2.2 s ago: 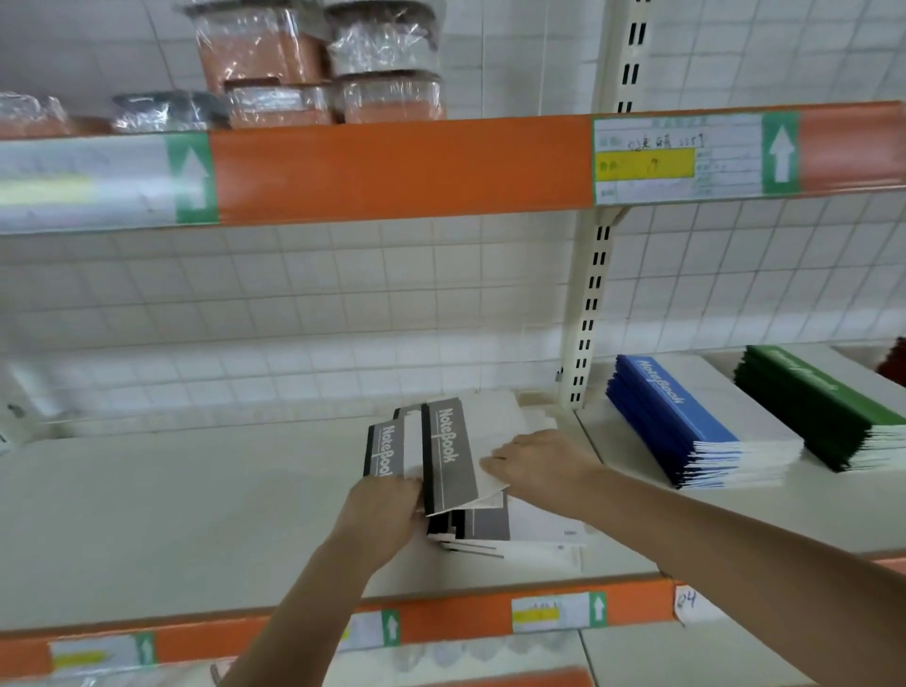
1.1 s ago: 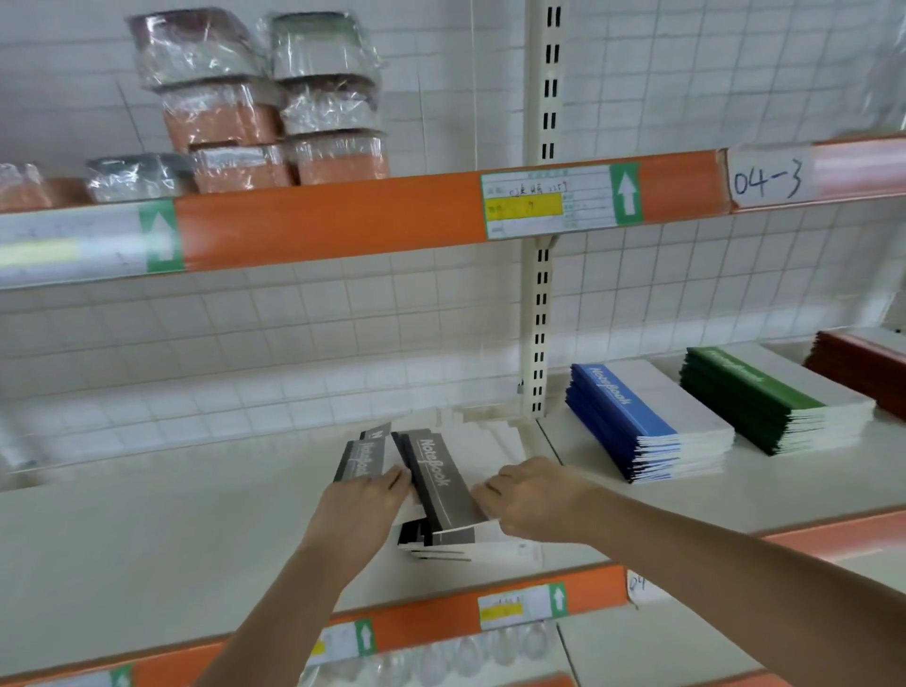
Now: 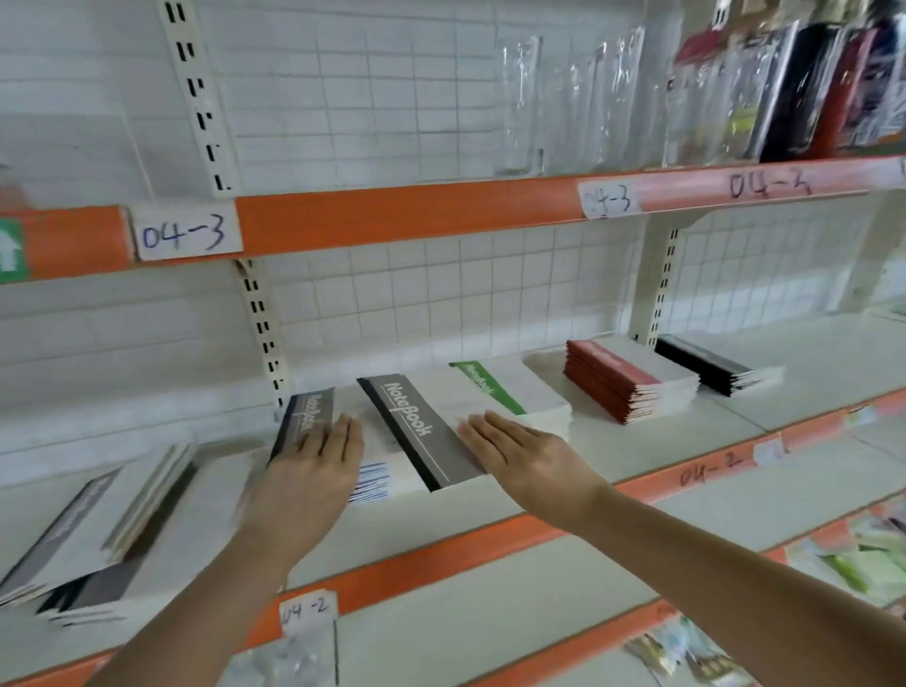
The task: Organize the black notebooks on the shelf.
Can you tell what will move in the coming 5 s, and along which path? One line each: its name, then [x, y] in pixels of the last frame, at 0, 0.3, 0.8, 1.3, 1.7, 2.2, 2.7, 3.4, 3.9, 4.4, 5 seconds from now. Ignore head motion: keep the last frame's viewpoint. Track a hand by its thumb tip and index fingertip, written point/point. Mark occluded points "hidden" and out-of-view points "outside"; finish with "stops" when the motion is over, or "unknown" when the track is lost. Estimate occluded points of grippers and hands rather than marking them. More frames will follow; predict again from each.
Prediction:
black and white notebook: [432, 425] [586, 401] [686, 355] [732, 331] [752, 335] [735, 338] hidden hidden hidden hidden hidden
black and white notebook: [334, 425] [472, 403] [558, 354] [627, 328] [686, 340] [720, 341] stops
left hand: [321, 456]/[335, 429] [478, 426]/[478, 408] [545, 381]/[558, 356] [632, 326]/[629, 330] [689, 344]/[697, 332] [731, 349]/[728, 333] [772, 370]/[736, 361] [750, 372]/[720, 343] [729, 368]/[693, 369] [622, 441]/[588, 442] [414, 537]/[385, 539]
right hand: [504, 433]/[474, 422] [666, 415]/[619, 404] [743, 362]/[711, 358] [777, 341]/[753, 337] [799, 342]/[774, 342] [754, 362]/[725, 343] [786, 352]/[755, 341] [765, 366]/[734, 338] [739, 355]/[709, 333] [656, 406]/[622, 370] [481, 458]/[442, 422]

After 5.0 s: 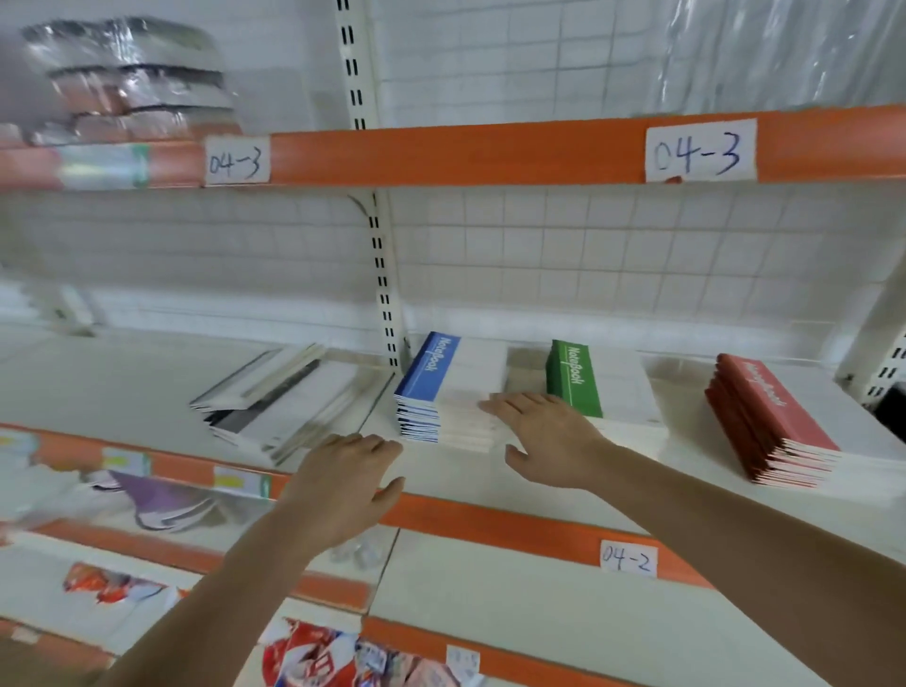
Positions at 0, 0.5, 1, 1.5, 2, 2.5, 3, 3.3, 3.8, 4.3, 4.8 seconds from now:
black and white notebook: [248, 378] [248, 378] [248, 378] [237, 375] [237, 366] [283, 364] [301, 350] [336, 355] [501, 404] [752, 479] outside
black and white notebook: hidden hidden hidden hidden [223, 399] [243, 369] [230, 346] [254, 346] [355, 374] [575, 410] [812, 386]
left hand: [397, 481]/[384, 472] [273, 458]/[270, 446] [143, 431]/[161, 419] [114, 401]/[136, 406] [149, 409]/[139, 405] [224, 392]/[250, 376] [185, 376]/[212, 366] [199, 385]/[221, 368] [298, 391]/[327, 381] [518, 432]/[536, 413] [753, 407]/[757, 393]
right hand: [502, 440]/[478, 391] [353, 414]/[338, 376] [206, 413]/[225, 366] [211, 410]/[230, 377] [245, 377]/[241, 375] [294, 372]/[281, 353] [304, 367]/[294, 335] [350, 394]/[342, 353] [519, 440]/[511, 412] [816, 538]/[769, 490] outside

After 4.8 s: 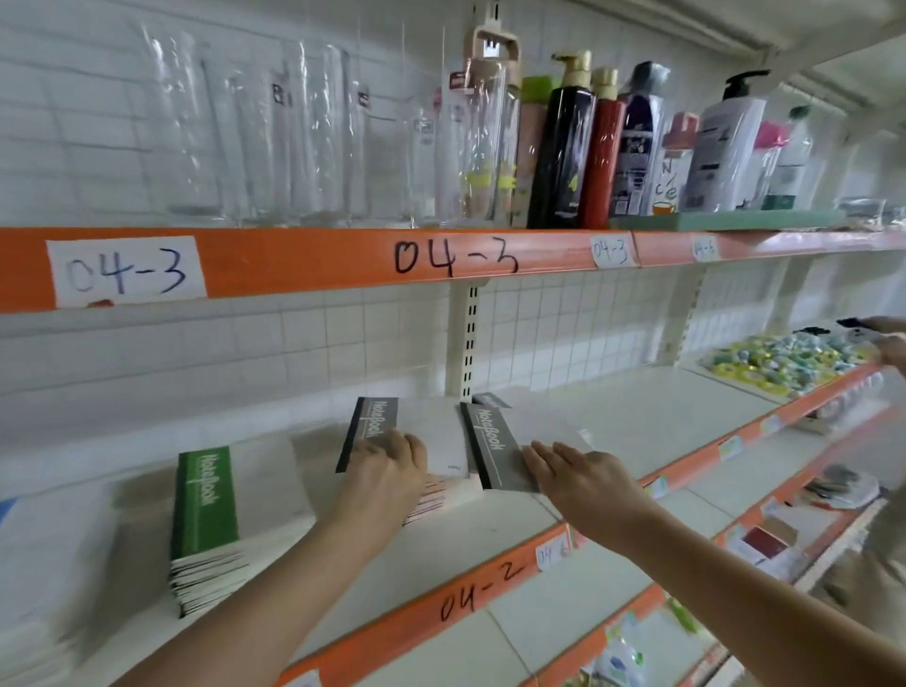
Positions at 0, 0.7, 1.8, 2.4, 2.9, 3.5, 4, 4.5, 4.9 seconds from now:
black and white notebook: [521, 445] [564, 414] hidden hidden hidden hidden hidden hidden hidden
black and white notebook: [406, 435] [479, 408] [554, 411] [533, 408] stops
left hand: [368, 472]/[374, 454] [463, 432]/[457, 424] [557, 456]/[544, 434] [571, 432]/[534, 402] [548, 431]/[524, 437] [426, 520]/[396, 533] outside outside outside
right hand: [562, 471]/[538, 447] [600, 422]/[582, 420] [605, 399]/[578, 397] [590, 415]/[562, 403] [557, 392]/[536, 384] [482, 449]/[464, 433] [274, 566]/[251, 540] outside outside

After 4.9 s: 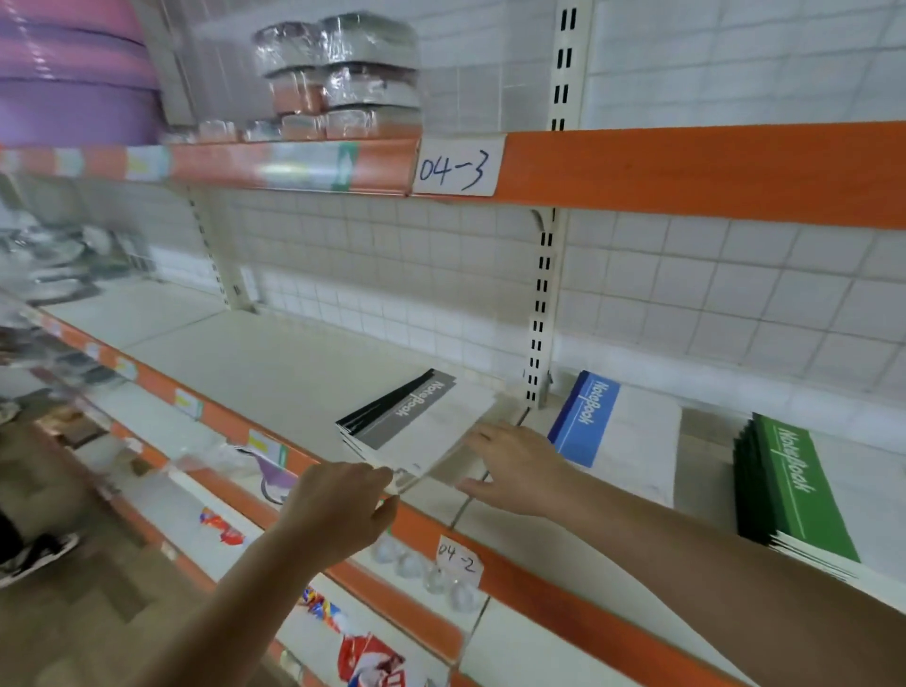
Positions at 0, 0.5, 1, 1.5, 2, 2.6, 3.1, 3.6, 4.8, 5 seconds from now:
black and white notebook: [422, 421] [422, 421] [423, 418] [435, 414] [442, 420] [463, 389] [579, 411] outside outside outside
black and white notebook bunch: hidden hidden hidden [386, 434] [385, 427] [389, 398] [486, 409] [791, 547] outside outside
left hand: [402, 481]/[393, 466] [318, 427]/[332, 427] [345, 415]/[347, 418] [384, 470]/[415, 411] [357, 445]/[394, 418] [309, 434]/[360, 403] [417, 414]/[455, 401] [638, 522]/[678, 500] outside outside
right hand: [454, 476]/[458, 433] [361, 456]/[398, 405] [383, 446]/[392, 429] [422, 429]/[412, 393] [442, 441]/[424, 398] [473, 427]/[451, 372] [605, 462]/[573, 414] outside outside outside

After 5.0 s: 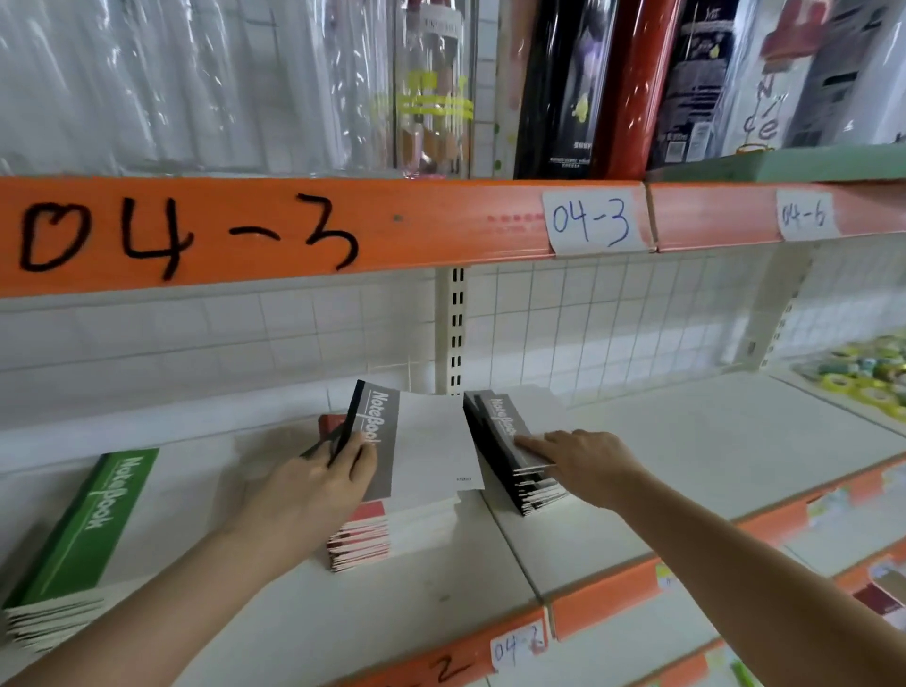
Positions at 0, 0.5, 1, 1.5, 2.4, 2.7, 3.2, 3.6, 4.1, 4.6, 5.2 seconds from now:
black and white notebook bunch: [403, 442] [514, 441] [535, 428] [534, 427] [525, 425] [530, 427] [533, 423] [538, 415] stops
left hand: [321, 472]/[356, 443] [438, 490]/[473, 444] [532, 462]/[528, 426] [557, 492]/[522, 422] [549, 491]/[506, 405] [534, 501]/[514, 409] [544, 487]/[505, 405] [476, 488]/[453, 461] outside outside outside
right hand: [542, 452]/[508, 420] [583, 472]/[553, 418] [617, 445]/[589, 418] [595, 489]/[571, 404] [588, 484]/[577, 427] [596, 486]/[587, 434] [586, 491]/[576, 389] [513, 458]/[485, 410] [267, 576]/[252, 512] outside outside

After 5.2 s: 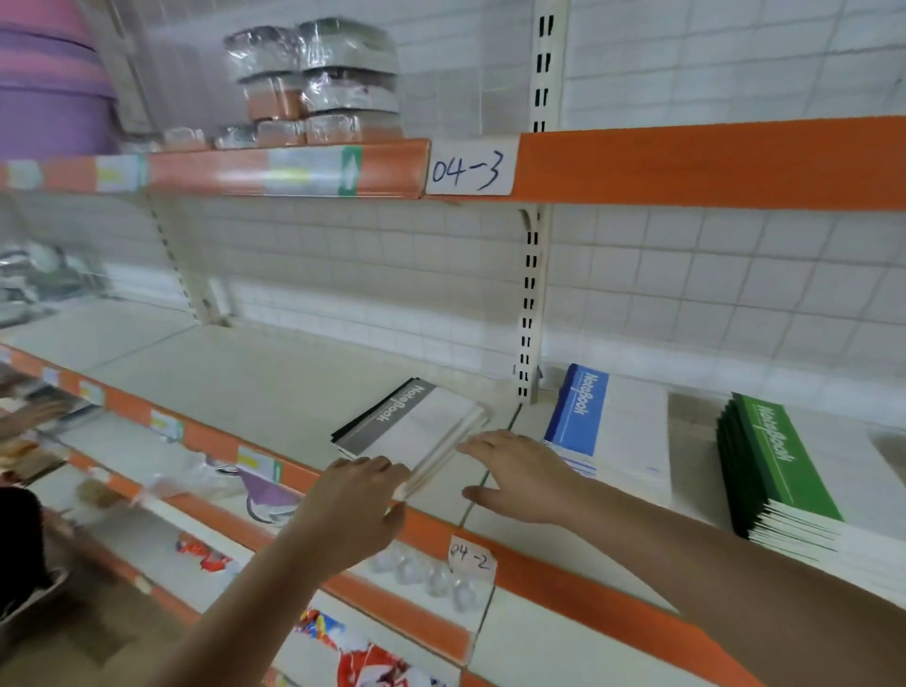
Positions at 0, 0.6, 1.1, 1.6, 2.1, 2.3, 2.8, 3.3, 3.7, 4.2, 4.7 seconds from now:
black and white notebook: [411, 424] [411, 424] [416, 433] [447, 414] [461, 408] [471, 397] [638, 475] outside outside outside outside
black and white notebook: hidden hidden hidden [401, 442] [398, 399] [406, 384] [519, 417] [736, 517] outside outside outside
left hand: [397, 519]/[398, 503] [309, 441]/[323, 444] [337, 443]/[355, 423] [364, 459]/[402, 415] [356, 407]/[382, 401] [330, 430]/[365, 405] [464, 452]/[487, 428] [657, 546]/[676, 512] [868, 585]/outside outside outside
right hand: [460, 485]/[452, 434] [362, 468]/[397, 428] [414, 463]/[407, 457] [461, 433]/[434, 404] [483, 439]/[459, 390] [507, 449]/[472, 389] [766, 577]/[681, 487] outside outside outside outside

